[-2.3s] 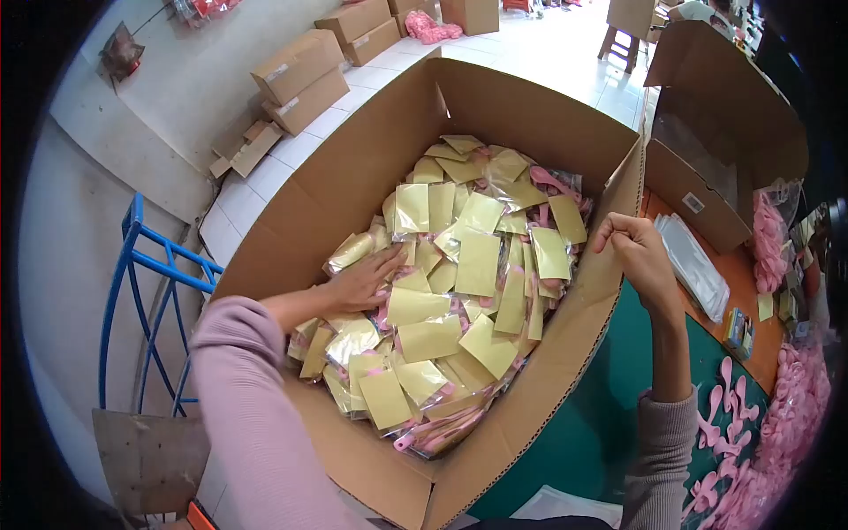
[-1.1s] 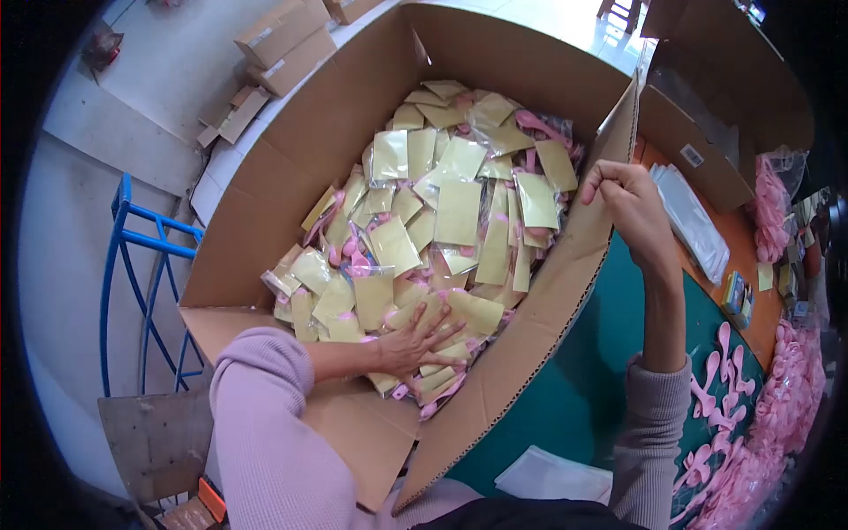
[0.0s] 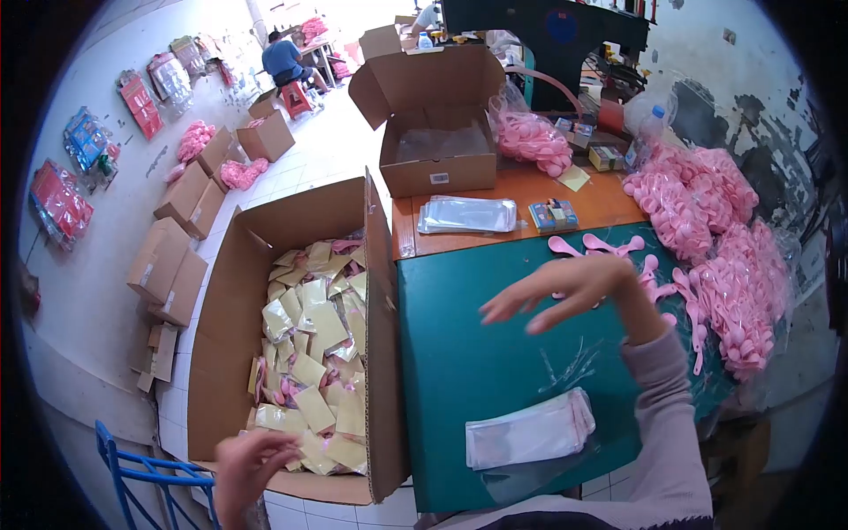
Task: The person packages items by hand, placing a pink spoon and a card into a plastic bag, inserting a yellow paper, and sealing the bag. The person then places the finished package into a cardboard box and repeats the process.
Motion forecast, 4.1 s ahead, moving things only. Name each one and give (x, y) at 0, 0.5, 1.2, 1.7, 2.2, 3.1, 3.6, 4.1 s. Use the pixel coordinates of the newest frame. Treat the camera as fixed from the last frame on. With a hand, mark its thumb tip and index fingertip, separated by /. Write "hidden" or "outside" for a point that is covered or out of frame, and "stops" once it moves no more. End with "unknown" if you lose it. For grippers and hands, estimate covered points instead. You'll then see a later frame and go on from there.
stack of blue picture cards: (553, 216) (553, 216) (553, 216) (553, 216) (553, 216) (574, 213) (634, 357) (617, 401)
left hand: (288, 448)/(288, 432) (381, 522)/(374, 515) (506, 483)/(495, 473) (489, 452)/(482, 425) (523, 469)/(519, 412) (476, 476)/(448, 450) (467, 470)/(430, 437) (527, 373)/(529, 351)
right hand: (532, 332)/(494, 318) (688, 295)/(680, 289) (582, 437)/(587, 423) (587, 414)/(590, 409) (581, 242)/(576, 220) (587, 227)/(579, 202) (650, 374)/(644, 337) (641, 339)/(648, 330)

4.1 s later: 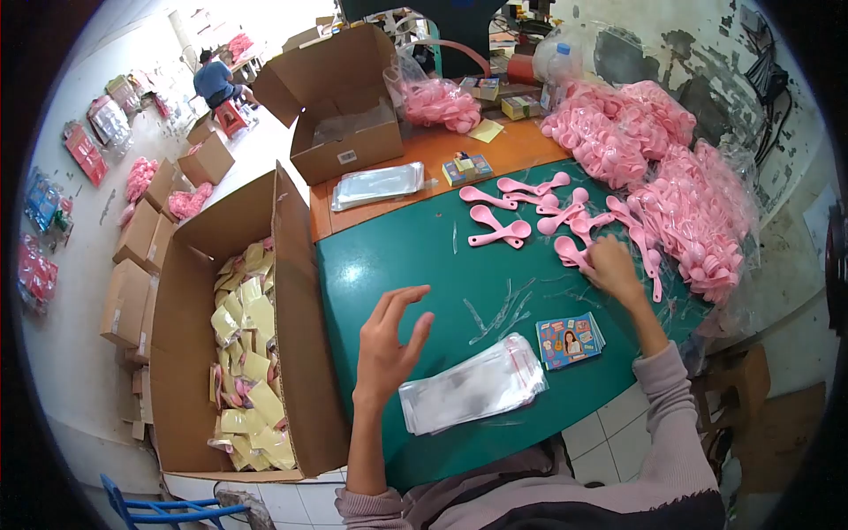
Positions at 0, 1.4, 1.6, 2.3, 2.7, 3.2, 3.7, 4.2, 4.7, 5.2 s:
pink spoon: (575, 257) (538, 219) (493, 268) (507, 286) (488, 290) (468, 323) (422, 322) (406, 327) (422, 343) (444, 352)
clear plastic bag: hidden hidden hidden (484, 348) (459, 334) (459, 327) (429, 286) (411, 297) (438, 319) (466, 334)
picture card with yellow back: hidden hidden hidden hidden hidden hidden hidden (565, 342) (528, 287) (485, 321)
left hand: (430, 317)/(426, 291) (475, 345)/(461, 341) (462, 331)/(450, 326) (470, 347)/(463, 339) (459, 330)/(448, 316) (456, 329)/(465, 318) (379, 279)/(427, 267) (377, 287)/(404, 277) (420, 304)/(445, 300) (453, 324)/(465, 323)
right hand: (583, 272)/(589, 261) (557, 226)/(553, 216) (515, 266)/(511, 256) (522, 243)/(523, 242) (514, 251)/(516, 252) (487, 290)/(488, 287) (615, 229)/(606, 227) (574, 340)/(578, 319) (554, 278)/(548, 267) (489, 312)/(480, 298)

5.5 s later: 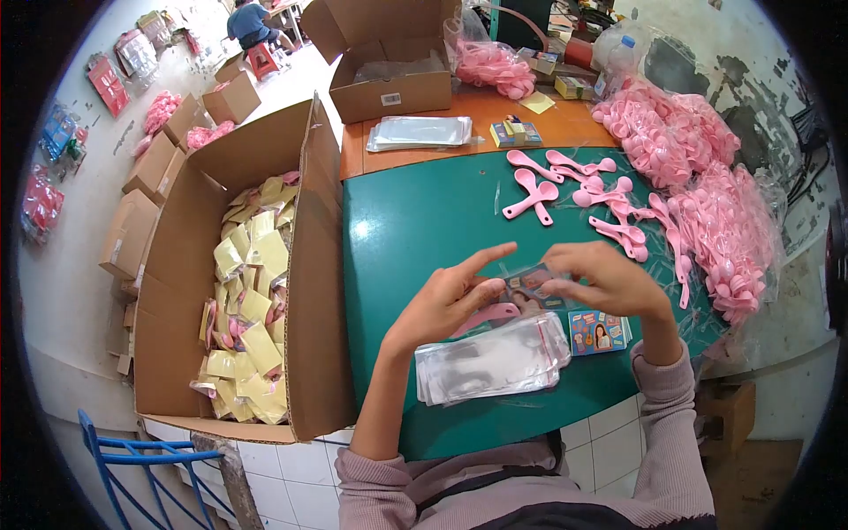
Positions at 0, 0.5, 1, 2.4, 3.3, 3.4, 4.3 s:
pink spoon: (485, 315) (488, 308) (479, 298) (474, 290) (477, 298) (477, 299) hidden
pink spoon: (531, 200) (531, 200) (531, 200) (531, 200) (531, 200) (531, 200) (537, 242)
clear plastic bag: (510, 297) (489, 290) (456, 283) (452, 277) (451, 280) (451, 281) (434, 217)
picture card with yellow back: (530, 288) (485, 282) (450, 273) (446, 266) (447, 274) (447, 275) (437, 215)
left hand: (502, 285)/(511, 256) (455, 303)/(449, 257) (445, 319)/(432, 294) (446, 321)/(448, 313) (444, 316)/(430, 309) (445, 319)/(431, 308) (506, 329)/(494, 314)
right hand: (543, 293)/(533, 275) (525, 292)/(528, 286) (497, 328)/(485, 303) (489, 318)/(490, 295) (487, 297)/(495, 293) (488, 298)/(490, 291) (548, 228)/(543, 213)

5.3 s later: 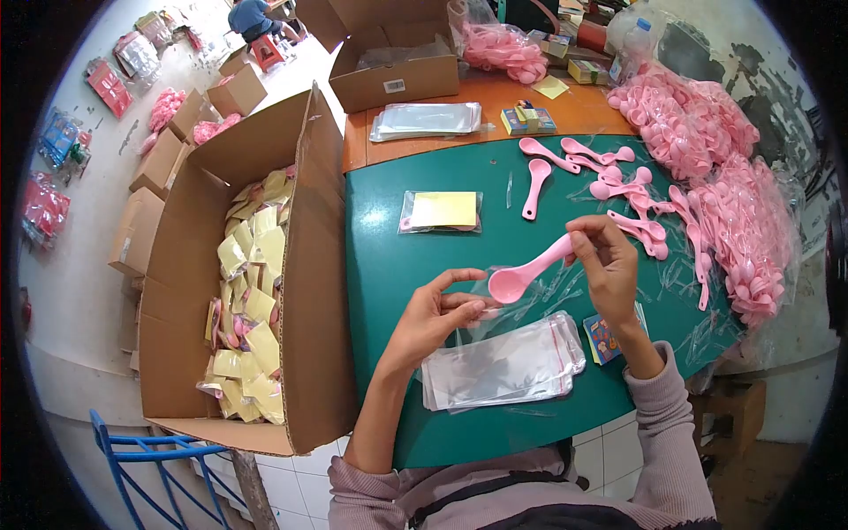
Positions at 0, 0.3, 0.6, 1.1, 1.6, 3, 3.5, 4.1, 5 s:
pink spoon: (533, 268) (518, 301) (478, 356) (472, 352) (472, 351) (507, 291) (499, 294) (490, 297) (505, 287)
clear plastic bag: (477, 318) (496, 316) (489, 329) (487, 317) (484, 329) (482, 273) (480, 272) (475, 275) (482, 262)
picture card with yellow back: hidden hidden hidden (622, 330) (537, 292) (476, 261) (478, 265) (472, 264) (479, 258)
left hand: (485, 302)/(481, 276) (494, 302)/(499, 287) (483, 301)/(505, 312) (470, 294)/(492, 302) (476, 298)/(492, 304) (464, 295)/(444, 271) (476, 313)/(464, 282) (470, 306)/(449, 274) (470, 312)/(466, 307)
right hand: (579, 233)/(572, 226) (548, 257)/(545, 251) (550, 359)/(526, 330) (636, 328)/(639, 312) (567, 266)/(555, 241) (512, 311)/(502, 279) (504, 348)/(505, 331) (539, 328)/(542, 318) (521, 299)/(518, 290)

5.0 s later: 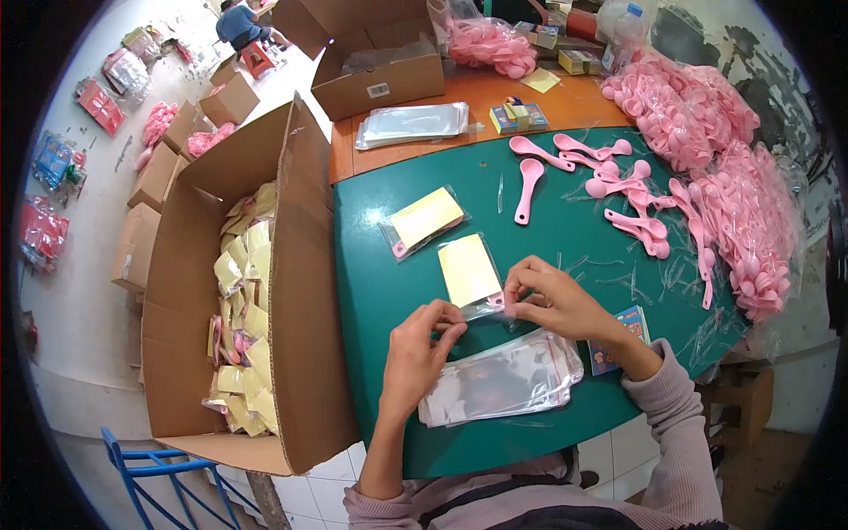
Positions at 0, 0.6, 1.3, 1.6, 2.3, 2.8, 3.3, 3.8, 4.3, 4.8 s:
pink spoon: (496, 299) (500, 307) (426, 227) stops
pink spoon: (527, 189) (527, 189) (529, 181) (580, 202) (553, 307) (529, 331) (470, 380) (472, 379) (485, 391) (492, 392)
clear plastic bag: (470, 276) (471, 283) (402, 212) stops
picture card with yellow back: (468, 270) (467, 276) (399, 208) stops
clear plastic bag: hidden hidden hidden hidden (486, 351) (502, 339) (487, 342) (494, 341) (507, 368) (516, 374)
picture card with yellow back: hidden hidden hidden hidden hidden hidden hidden (617, 341) (560, 366) (556, 375)
left hand: (461, 327)/(456, 321) (465, 315)/(447, 308) (488, 316)/(475, 295) (515, 353)/(507, 336) (496, 335)/(489, 311) (499, 334)/(507, 322) (467, 324)/(502, 325) (475, 319)/(506, 324) (500, 345)/(521, 348) (512, 357)/(526, 351)
right hand: (512, 311)/(510, 302) (506, 295)/(510, 286) (520, 221)/(512, 215) (572, 205)/(570, 198) (601, 289)/(604, 267) (570, 304)/(572, 285) (725, 209)/(725, 196) (635, 337)/(638, 315) (599, 336)/(593, 319) (587, 357)/(584, 343)

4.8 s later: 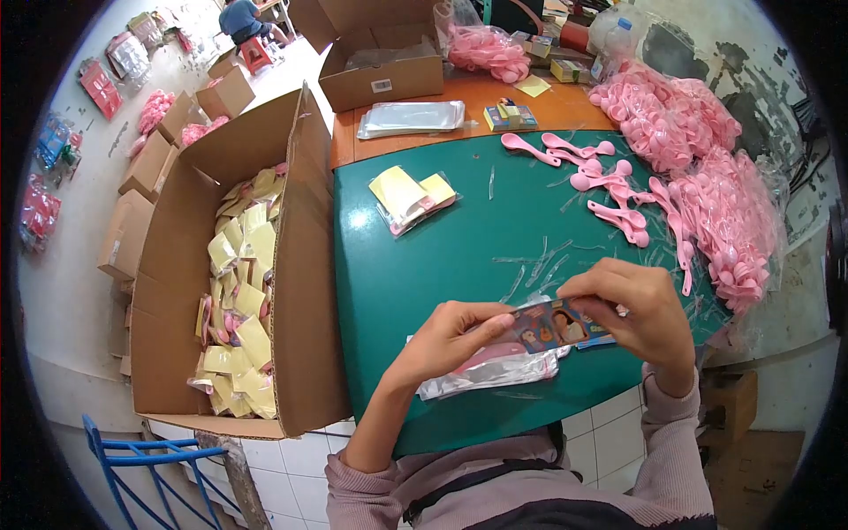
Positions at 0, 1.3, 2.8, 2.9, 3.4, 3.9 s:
pink spoon: (488, 354) (478, 357) (470, 343) (473, 334) stops
clear plastic bag: (510, 337) (464, 337) (451, 322) (448, 322) (443, 300) (442, 314)
picture card with yellow back: (550, 323) (465, 316) (449, 301) (438, 302) (437, 287) (438, 297)
left hand: (506, 317)/(518, 316) (446, 406)/(428, 370) (450, 361)/(434, 325) (449, 352)/(436, 318) (450, 369)/(421, 333) (449, 393)/(431, 361)
right hand: (577, 306)/(574, 291) (505, 431)/(493, 392) (493, 432)/(493, 419) (507, 415)/(508, 401) (481, 376)/(473, 350) (471, 400)/(467, 386)

